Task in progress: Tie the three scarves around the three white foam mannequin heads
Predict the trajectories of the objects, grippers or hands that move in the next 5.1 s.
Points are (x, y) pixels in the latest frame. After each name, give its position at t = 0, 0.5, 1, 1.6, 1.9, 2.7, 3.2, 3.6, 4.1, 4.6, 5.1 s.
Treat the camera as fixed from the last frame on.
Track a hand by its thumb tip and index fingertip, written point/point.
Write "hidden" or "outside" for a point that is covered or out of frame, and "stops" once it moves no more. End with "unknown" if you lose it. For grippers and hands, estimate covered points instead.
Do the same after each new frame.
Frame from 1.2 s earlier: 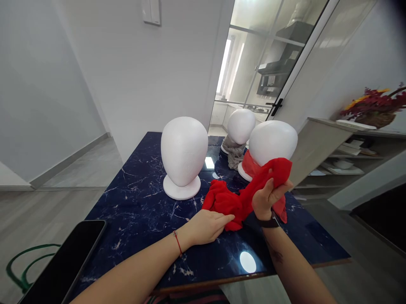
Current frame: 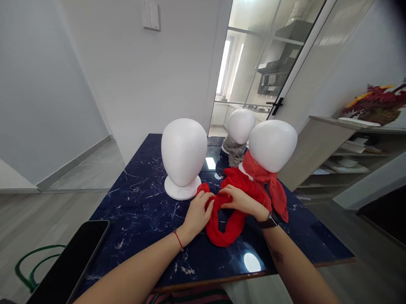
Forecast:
bright red scarf: (232, 221) (230, 224) (221, 210) (233, 191) (231, 196) (216, 210) (227, 213) (218, 192) (217, 83) (224, 186) (217, 185)
left hand: (213, 200)/(218, 197) (208, 202)/(215, 186) (212, 209)/(214, 193) (221, 222)/(228, 194) (209, 210)/(217, 193) (164, 265)/(173, 240) (196, 265)/(210, 264) (100, 198)/(98, 214) (123, 113)/(124, 101) (149, 172)/(150, 167) (179, 194)/(184, 188)
right hand: (222, 201)/(219, 191) (227, 179)/(218, 184) (231, 236)/(219, 231) (228, 220)/(224, 225) (231, 210)/(215, 205) (231, 207)/(221, 217) (263, 194)/(241, 220) unknown

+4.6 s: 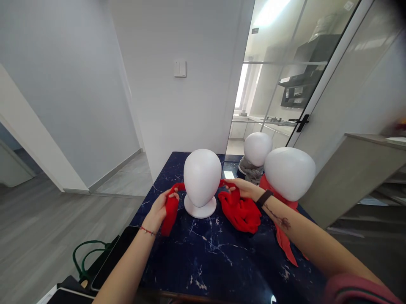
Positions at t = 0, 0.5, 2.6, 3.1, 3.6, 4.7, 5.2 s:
bright red scarf: (237, 209) (231, 208) (203, 221) (214, 222) (219, 222) (212, 238) (215, 242)
left hand: (175, 190)/(176, 187) (197, 212)/(202, 207) unknown
right hand: (223, 180)/(224, 183) (207, 209)/(208, 212) (185, 151)/(191, 150) (207, 157)/(211, 158) (237, 168)/(239, 173) (179, 261)/(180, 268) unknown

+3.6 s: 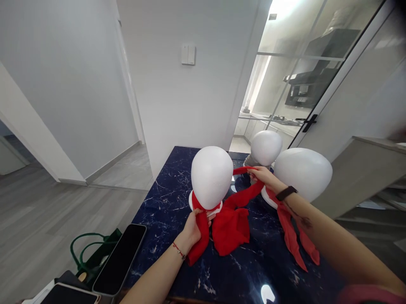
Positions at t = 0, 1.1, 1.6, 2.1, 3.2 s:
bright red scarf: (227, 223) (222, 241) (223, 245) (236, 194) (227, 205)
left hand: (206, 212)/(208, 209) (214, 217)/(213, 209) (213, 220)/(211, 212) stops
right hand: (247, 167)/(248, 172) (187, 265)/(188, 271) unknown

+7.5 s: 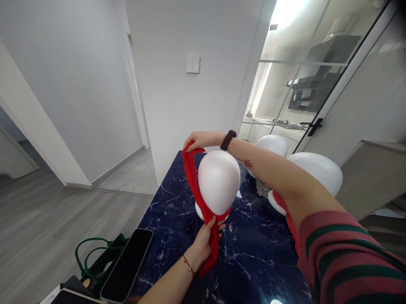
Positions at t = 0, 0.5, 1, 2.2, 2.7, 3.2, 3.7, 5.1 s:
bright red scarf: (204, 209) (205, 216) (217, 218) (219, 213) (213, 212) (209, 210) (223, 214) (223, 214)
left hand: (215, 214)/(220, 217) (214, 233)/(214, 229) (223, 225)/(228, 223) (237, 205)/(240, 206) (203, 213)/(201, 210) (172, 214)/(169, 204) (227, 218)/(227, 214) (229, 220)/(226, 214)
right hand: (187, 153)/(183, 156) (196, 149)/(197, 150) unknown

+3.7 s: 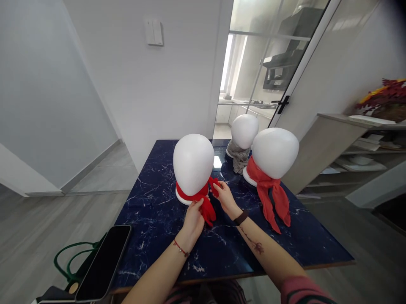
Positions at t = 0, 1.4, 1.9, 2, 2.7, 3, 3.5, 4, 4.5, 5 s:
right hand: (213, 184)/(215, 184) (211, 200)/(207, 197) (205, 201)/(207, 199) (207, 198)/(208, 200) (221, 187)/(218, 186) (216, 193)/(213, 193) (208, 202)/(210, 202) (214, 200)/(211, 202) (208, 201)/(207, 203) (208, 191)/(207, 191)

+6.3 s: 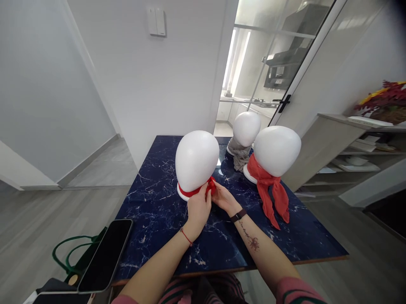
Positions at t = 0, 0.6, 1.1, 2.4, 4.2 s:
bright red scarf: (202, 187) (199, 188) (197, 190) (200, 193) (309, 235)
white foam mannequin head: (197, 161) (197, 161) (197, 161) (197, 161) (371, 218)
left hand: (212, 193)/(209, 187) (209, 188)/(209, 190) (209, 192)/(207, 190) (195, 212)/(195, 218) (296, 264)/(302, 237)
right hand: (212, 182)/(210, 181) (213, 184)/(216, 178) (210, 186)/(209, 184) (218, 166)/(217, 165) (336, 259)/(334, 246)

